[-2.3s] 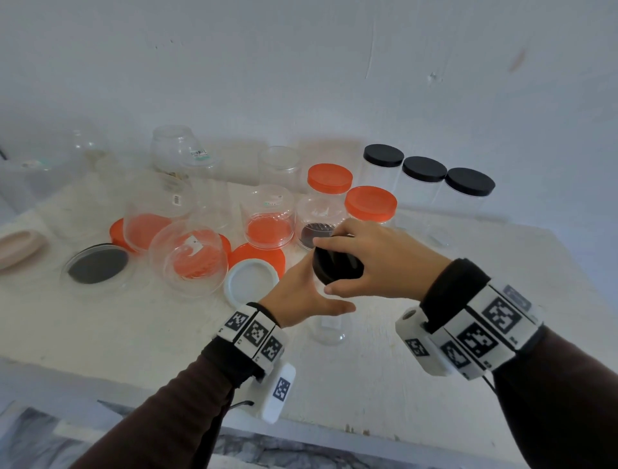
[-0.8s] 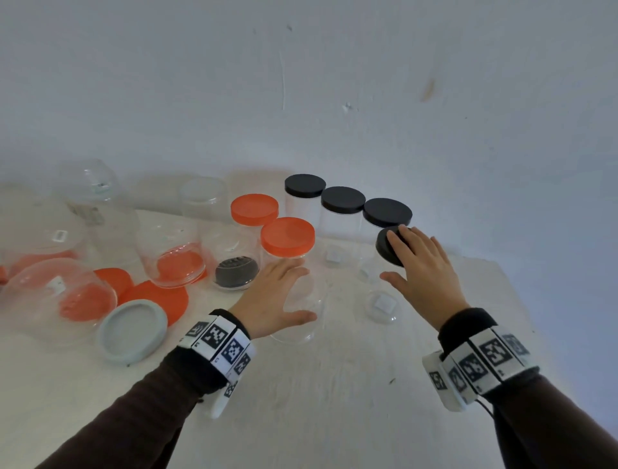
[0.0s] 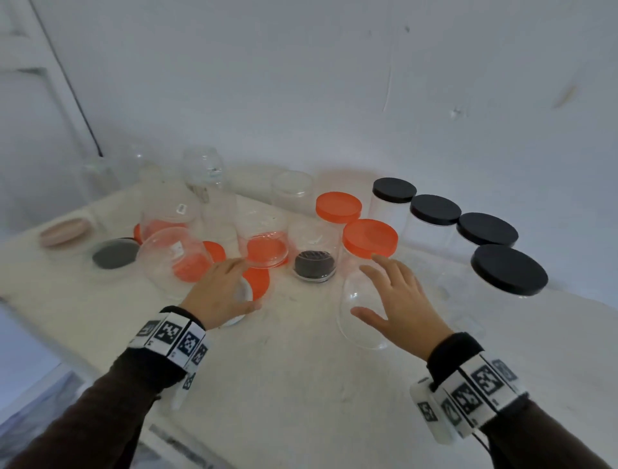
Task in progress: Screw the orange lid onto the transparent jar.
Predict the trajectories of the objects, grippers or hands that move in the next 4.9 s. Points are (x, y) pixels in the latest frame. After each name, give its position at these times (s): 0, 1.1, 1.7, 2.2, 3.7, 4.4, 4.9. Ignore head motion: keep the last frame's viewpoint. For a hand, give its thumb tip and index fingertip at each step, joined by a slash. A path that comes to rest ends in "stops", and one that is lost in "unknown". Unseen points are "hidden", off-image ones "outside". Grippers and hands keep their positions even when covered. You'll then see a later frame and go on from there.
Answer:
orange lid: (253, 281) (253, 281) (246, 279) (252, 309) (277, 309) (328, 302) (371, 322)
short wide transparent jar: (370, 309) (366, 309) (365, 306) (363, 306) (356, 319) (377, 337) (381, 349)
white lid: (235, 300) (298, 299) (282, 289) stops
left hand: (268, 302)/(254, 261) (310, 321)/(326, 288) (252, 296)/(256, 268) (255, 325)/(273, 283) (269, 348)/(293, 284) (325, 350)/(348, 275) (365, 364)/(391, 298)
right hand: (351, 308)/(359, 268) (343, 311)/(353, 264) (342, 308)/(354, 263) (341, 308)/(353, 262) (343, 353)/(380, 304) (363, 379)/(396, 318) (362, 380)/(388, 327)

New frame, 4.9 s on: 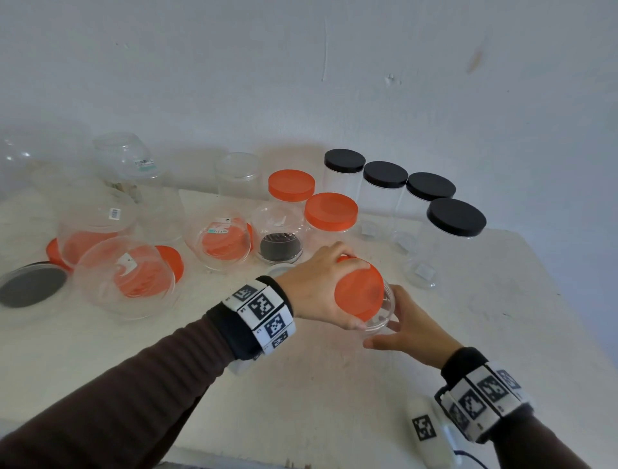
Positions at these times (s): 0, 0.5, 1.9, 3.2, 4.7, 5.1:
orange lid: (358, 289) (374, 301) (348, 297) (355, 299) stops
short wide transparent jar: (370, 311) (366, 325) (344, 324) (349, 329) stops
left hand: (365, 328)/(372, 263) (374, 336)/(388, 278) (343, 330)/(342, 268) (346, 333)/(343, 272) stops
right hand: (361, 342)/(371, 290) (358, 342)/(371, 288) (348, 334)/(323, 263) (335, 320)/(336, 259) (356, 335)/(318, 282) (361, 340)/(317, 284)

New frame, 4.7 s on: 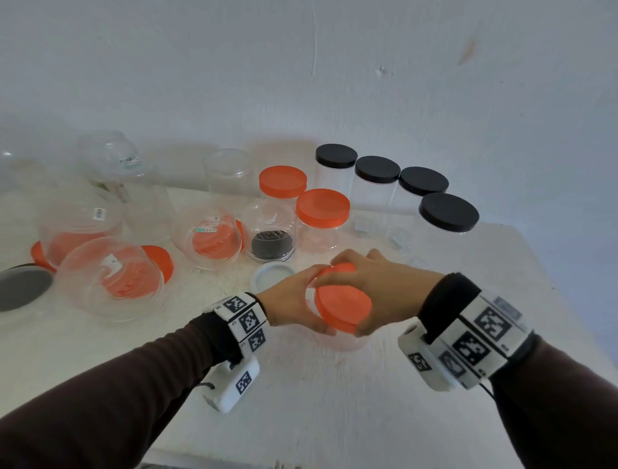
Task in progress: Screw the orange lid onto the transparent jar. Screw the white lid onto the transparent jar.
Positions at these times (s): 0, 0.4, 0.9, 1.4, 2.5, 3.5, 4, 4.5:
orange lid: (343, 299) (344, 300) (341, 298) (339, 297) (339, 239) (355, 238) (360, 239) (346, 235)
short wide transparent jar: (340, 327) (340, 328) (338, 327) (338, 328) (341, 269) (345, 267) (345, 267) (340, 265)
white lid: (271, 278) (271, 278) (271, 278) (271, 278) (271, 278) (292, 289) (286, 294) (262, 280)
left hand: (339, 334)/(337, 271) (335, 334)/(334, 270) (336, 335)/(337, 272) (335, 334)/(337, 275) (243, 237)/(240, 214) (305, 314)/(313, 267) (290, 319)/(298, 274) (273, 307)/(280, 256)
right hand: (346, 334)/(307, 280) (351, 339)/(306, 282) (343, 338)/(304, 279) (326, 329)/(314, 265) (330, 270)/(335, 237) (331, 264)/(342, 233) (327, 261)/(335, 228) (320, 253)/(334, 229)

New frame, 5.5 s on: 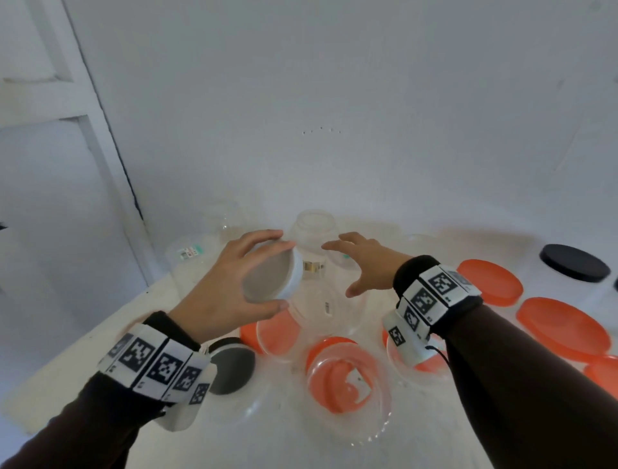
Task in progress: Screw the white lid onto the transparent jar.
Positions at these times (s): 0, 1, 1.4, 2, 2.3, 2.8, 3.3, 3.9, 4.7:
white lid: (272, 274) (315, 269) (295, 261) (275, 250) (259, 249) (255, 253) (250, 251) (308, 254) (454, 304)
transparent jar with printed label: (315, 247) (315, 247) (315, 247) (319, 245) (311, 247) (312, 251) (312, 243) (379, 205) (530, 302)
tall clear jar with teal sticker: (344, 282) (383, 291) (364, 291) (363, 283) stops
left hand: (289, 304)/(296, 242) (332, 300)/(337, 237) (314, 291)/(316, 229) (295, 277)/(294, 217) (280, 275)/(274, 212) (275, 279)/(269, 217) (271, 277)/(265, 214) (330, 287)/(330, 216) (490, 352)/(474, 259)
right hand: (347, 295)/(322, 245) (387, 306)/(374, 245) (367, 301)/(350, 248) (327, 256)/(324, 210) (310, 251)/(294, 203) (322, 257)/(298, 220) (319, 253)/(304, 210) (406, 233)/(429, 175) (591, 381)/outside

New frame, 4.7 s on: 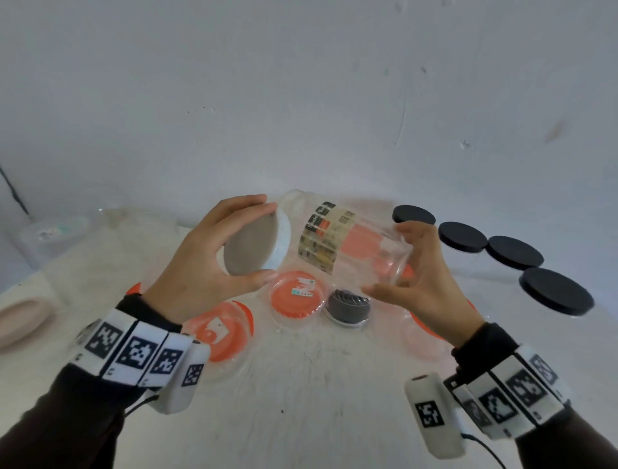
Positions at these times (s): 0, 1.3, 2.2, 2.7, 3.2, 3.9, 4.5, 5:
white lid: (257, 242) (316, 262) (315, 264) (344, 281) (397, 305) (389, 304) (383, 310) (381, 311)
transparent jar with printed label: (344, 243) (385, 331) (369, 327) (392, 333) (398, 348) (399, 355) (399, 359) (398, 362)
left hand: (275, 273)/(274, 206) (335, 289)/(327, 228) (334, 291)/(327, 231) (364, 310)/(357, 245) (412, 337)/(413, 287) (394, 357)/(361, 273) (396, 356)/(380, 286) (389, 353)/(378, 288)
right hand: (361, 289)/(393, 232) (387, 387)/(386, 318) (371, 380)/(371, 317) (378, 387)/(379, 307) (378, 376)/(387, 310) (390, 337)/(356, 260) (406, 338)/(343, 293) (387, 352)/(341, 281)

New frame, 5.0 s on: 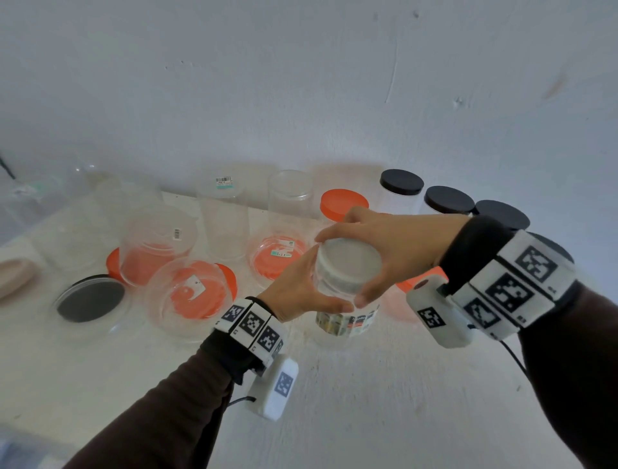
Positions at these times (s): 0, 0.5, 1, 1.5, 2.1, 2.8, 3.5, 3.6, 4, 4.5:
white lid: (349, 265) (351, 264) (353, 263) (353, 263) (354, 265) (297, 145) (246, 94) (241, 99) (236, 127) (228, 150)
transparent jar with printed label: (346, 303) (347, 303) (347, 303) (347, 304) (350, 305) (268, 184) (222, 119) (219, 123) (225, 151) (222, 175)
left hand: (356, 306)/(351, 245) (359, 303)/(350, 245) (354, 307)/(349, 247) (359, 309)/(347, 245) (362, 310)/(353, 246) (223, 192)/(229, 151) (139, 180)/(141, 160) (145, 178)/(146, 157) (155, 182)/(159, 170) (154, 182)/(161, 172)
right hand: (352, 303)/(312, 237) (376, 296)/(312, 249) (326, 289)/(334, 238) (329, 286)/(319, 232) (333, 290)/(317, 237) (271, 183)/(267, 93) (225, 111)/(242, 61) (221, 111)/(238, 66) (219, 138)/(230, 108) (212, 161)/(221, 140)

